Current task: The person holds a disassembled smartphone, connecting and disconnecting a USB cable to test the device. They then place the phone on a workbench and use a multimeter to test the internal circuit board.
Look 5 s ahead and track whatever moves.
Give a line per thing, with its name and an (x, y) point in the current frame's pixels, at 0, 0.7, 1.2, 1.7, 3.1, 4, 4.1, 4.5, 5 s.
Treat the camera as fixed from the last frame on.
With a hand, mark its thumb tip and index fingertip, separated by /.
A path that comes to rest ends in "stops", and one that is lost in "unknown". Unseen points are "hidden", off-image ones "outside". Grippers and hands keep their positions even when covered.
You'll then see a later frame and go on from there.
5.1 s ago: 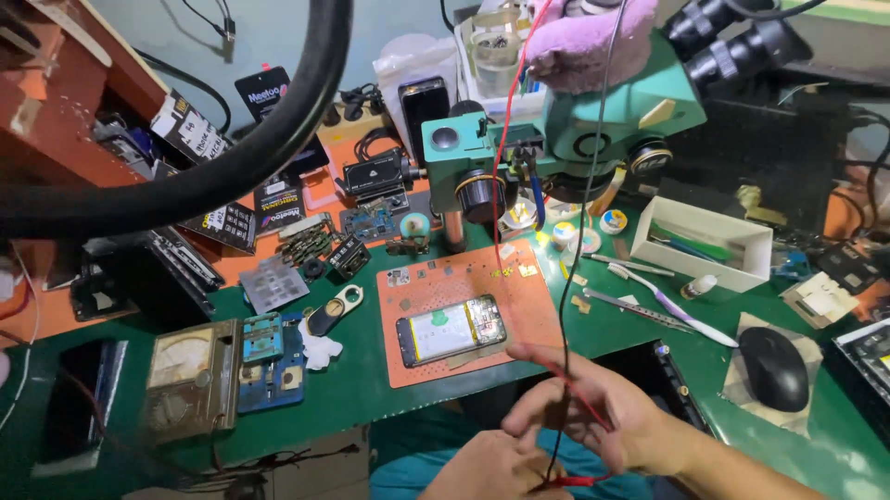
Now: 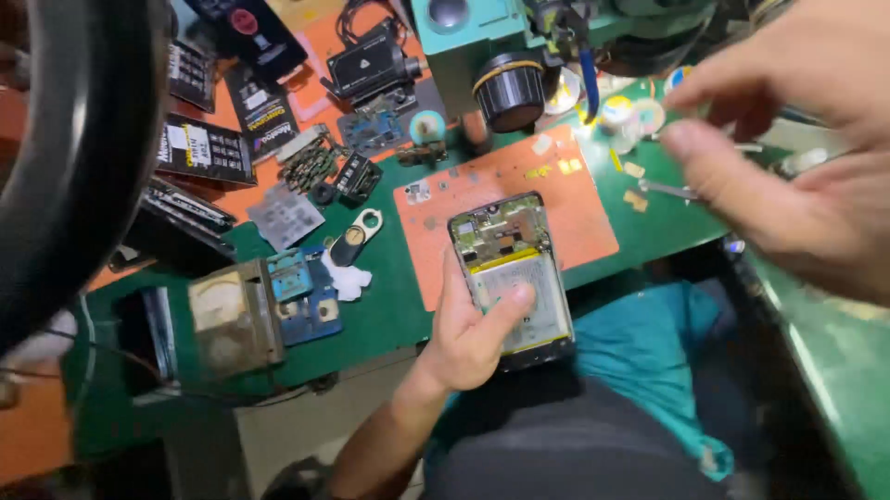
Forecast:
disassembled smartphone: (510, 282) (813, 358) outside outside outside outside outside outside outside
silver phone battery with yellow edge: (521, 303) (805, 381) outside outside outside outside outside outside outside
left hand: (526, 292)/(503, 234) (835, 379)/(808, 323) outside outside outside outside outside outside outside
right hand: (670, 129)/(676, 106) (881, 370)/outside outside outside outside outside outside outside outside

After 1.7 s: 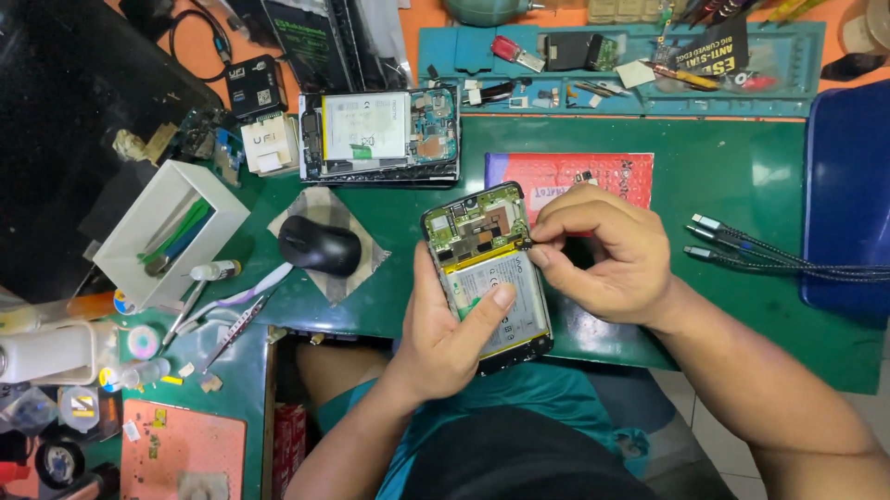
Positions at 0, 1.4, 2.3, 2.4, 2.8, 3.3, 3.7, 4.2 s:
disassembled smartphone: (488, 278) (586, 160) (527, 159) (519, 157) (521, 129) (519, 143) (514, 142) (548, 156)
silver phone battery with yellow edge: (495, 301) (583, 185) (539, 190) (535, 184) (529, 160) (538, 171) (544, 178) (552, 187)
left hand: (495, 288)/(471, 237) (587, 197)/(589, 118) (473, 153)/(582, 120) (467, 165)/(528, 84) (496, 203)/(522, 95) (503, 221)/(526, 106) (501, 213)/(521, 99) (514, 179)/(592, 137)
right hand: (532, 245)/(539, 239) (629, 156)/(634, 158) (567, 196)/(589, 179) (553, 216)/(574, 192) (551, 237)/(571, 197) (552, 232)/(575, 176) (537, 233)/(537, 216) (536, 228)/(537, 237)

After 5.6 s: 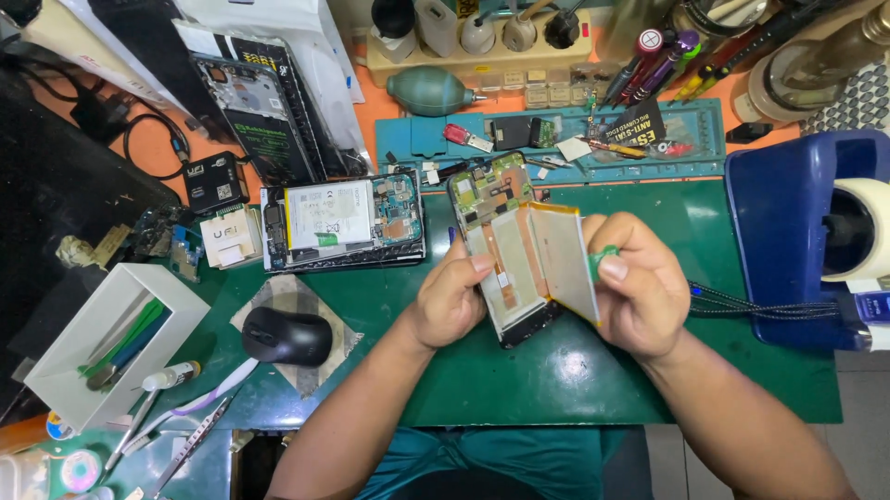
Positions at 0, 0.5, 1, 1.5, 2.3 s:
disassembled smartphone: (503, 250) (477, 225) (522, 301) (550, 359) (538, 351)
silver phone battery with yellow edge: (563, 261) (613, 195) (663, 211) (598, 215) (533, 263)
left hand: (482, 265)/(503, 213) (498, 233)/(483, 200) (551, 349)/(552, 241) (529, 400)/(576, 322) (514, 271)/(521, 279)
right hand: (605, 267)/(602, 275) (638, 173)/(630, 159) (716, 193)/(610, 155) (643, 189)/(606, 191) (582, 229)/(596, 208)

